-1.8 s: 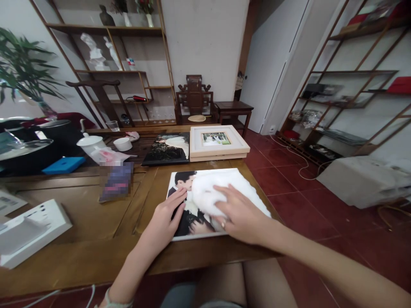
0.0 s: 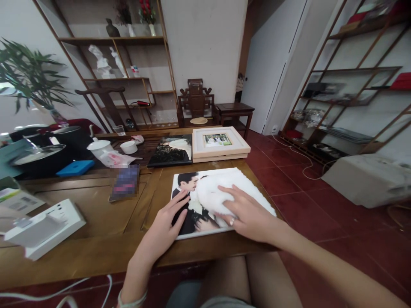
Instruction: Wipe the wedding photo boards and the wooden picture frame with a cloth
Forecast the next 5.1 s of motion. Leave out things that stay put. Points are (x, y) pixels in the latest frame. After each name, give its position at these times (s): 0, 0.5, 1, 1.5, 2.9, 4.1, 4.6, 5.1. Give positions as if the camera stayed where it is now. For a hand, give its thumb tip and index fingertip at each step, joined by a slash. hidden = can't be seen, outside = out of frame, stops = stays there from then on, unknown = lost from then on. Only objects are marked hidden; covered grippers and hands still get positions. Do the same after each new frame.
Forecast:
fluffy white cloth: (230, 192) (229, 190) (232, 174) (225, 212) (209, 175) (239, 216) (236, 171) (237, 218)
left hand: (188, 211)/(194, 198) (186, 211)/(193, 193) (186, 204)/(193, 196) (186, 204)/(192, 192) (190, 205)/(194, 195) (190, 204)/(192, 190) stops
right hand: (222, 215)/(220, 214) (219, 214)/(214, 212) (219, 184)/(219, 185) (214, 252)/(207, 243) (192, 181)/(199, 186) (246, 251)/(234, 254) (225, 176)/(224, 181) (237, 258)/(228, 255)

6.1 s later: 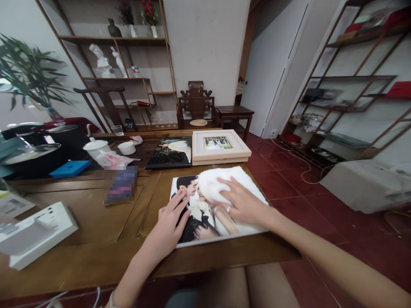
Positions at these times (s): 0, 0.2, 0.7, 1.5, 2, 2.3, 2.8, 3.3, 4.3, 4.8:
fluffy white cloth: (229, 188) (226, 174) (230, 217) (230, 234) (223, 179) (213, 215) (229, 181) (215, 177) (241, 210) (242, 190)
left hand: (188, 210)/(192, 196) (189, 210)/(192, 196) (187, 210)/(192, 195) (185, 209)/(191, 193) (184, 206)/(189, 190) (181, 205)/(182, 186) (191, 211)/(194, 198) (190, 210)/(193, 198) (184, 206)/(188, 196) (183, 206)/(187, 197)
right hand: (218, 204)/(215, 200) (212, 182)/(211, 182) (218, 255)/(211, 247) (218, 290)/(211, 277) (208, 192)/(203, 191) (206, 263)/(196, 257) (216, 188)/(219, 194) (201, 186)/(203, 191) (241, 240)/(243, 241) (230, 210)/(228, 212)

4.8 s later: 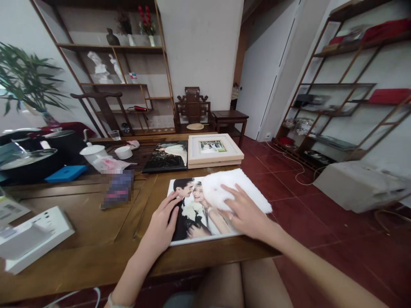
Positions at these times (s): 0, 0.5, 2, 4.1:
fluffy white cloth: (234, 191) (243, 211) (215, 199) (281, 184)
white wedding photo board: (211, 207) (210, 208) (141, 172) hidden
left hand: (178, 207)/(183, 199) (179, 208)/(184, 199) (120, 183)/(115, 177) unknown
right hand: (223, 210)/(221, 212) (240, 234)/(247, 245) (207, 208)/(199, 191) (282, 186)/(281, 185)

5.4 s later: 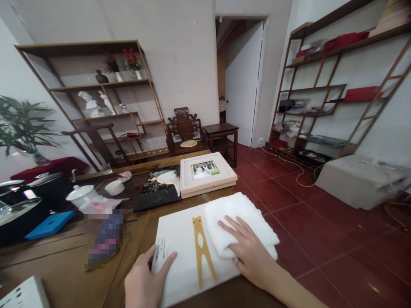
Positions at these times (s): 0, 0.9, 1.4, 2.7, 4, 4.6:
fluffy white cloth: (239, 224) (248, 256) (223, 207) (234, 238) (224, 208) (227, 225)
left hand: (173, 252)/(159, 249) (171, 256)/(172, 236) stops
right hand: (241, 258)/(229, 259) (244, 298)/(234, 298) (218, 227)/(212, 228) (230, 273)/(227, 272) (215, 223)/(212, 224) (222, 254)/(222, 256)

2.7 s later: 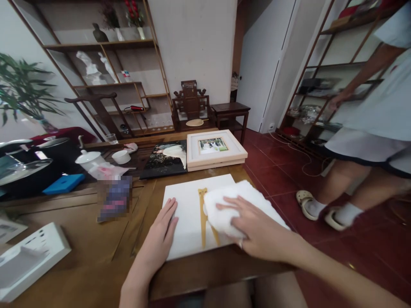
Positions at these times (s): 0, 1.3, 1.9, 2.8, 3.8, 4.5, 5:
fluffy white cloth: (241, 210) (231, 182) (234, 197) (218, 189) (212, 194) (211, 193) (210, 220)
left hand: (177, 219)/(179, 203) (175, 218)/(180, 204) (175, 218)/(179, 204) (175, 218)/(178, 204) (173, 218)/(178, 204) (171, 216)/(172, 198) (174, 218)/(178, 205)
right hand: (234, 238)/(231, 238) (220, 195)/(218, 196) (226, 222)/(226, 224) (202, 210)/(202, 208) (193, 220)/(192, 216) (189, 215)/(186, 208) (205, 244)/(200, 241)

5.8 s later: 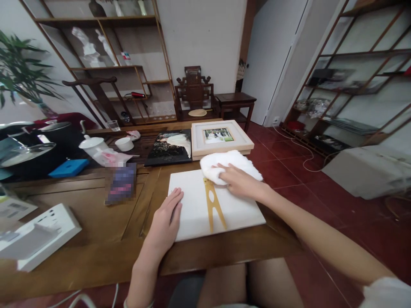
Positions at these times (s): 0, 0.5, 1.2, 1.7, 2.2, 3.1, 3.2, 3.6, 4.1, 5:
fluffy white cloth: (229, 167) (245, 166) (257, 220) (236, 173) (248, 196) (249, 209) (240, 193) (235, 179) (230, 186) (219, 186)
right hand: (233, 182)/(219, 184) (243, 188)/(236, 193) (247, 249)/(239, 245) (227, 189)/(221, 187) (250, 231)/(246, 232) (241, 239)/(242, 239) (229, 211)/(227, 206) (221, 198)/(218, 195) (216, 205)/(215, 202) (208, 207)/(206, 203)

